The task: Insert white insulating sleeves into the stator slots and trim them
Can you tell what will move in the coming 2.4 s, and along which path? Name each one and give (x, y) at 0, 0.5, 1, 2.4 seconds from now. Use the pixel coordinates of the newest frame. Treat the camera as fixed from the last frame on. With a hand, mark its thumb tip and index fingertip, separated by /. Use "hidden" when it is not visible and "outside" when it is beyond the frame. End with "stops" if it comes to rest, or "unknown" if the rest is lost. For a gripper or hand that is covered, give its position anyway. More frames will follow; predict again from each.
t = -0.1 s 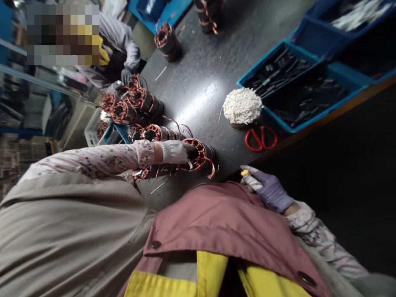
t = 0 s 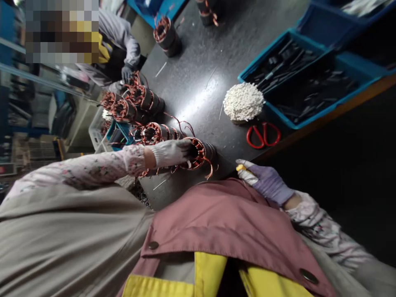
copper-wound stator: (199, 153) (197, 158) (197, 158) (188, 154)
yellow-handled metal pick tool: (243, 171) (232, 157) (230, 155) (219, 171)
left hand: (183, 153)/(191, 157) (202, 171)/(195, 155) (203, 173)/(199, 164) (187, 169)/(183, 160)
right hand: (242, 169)/(235, 161) (229, 160)/(224, 152) (228, 158)/(225, 154) (216, 172)/(217, 171)

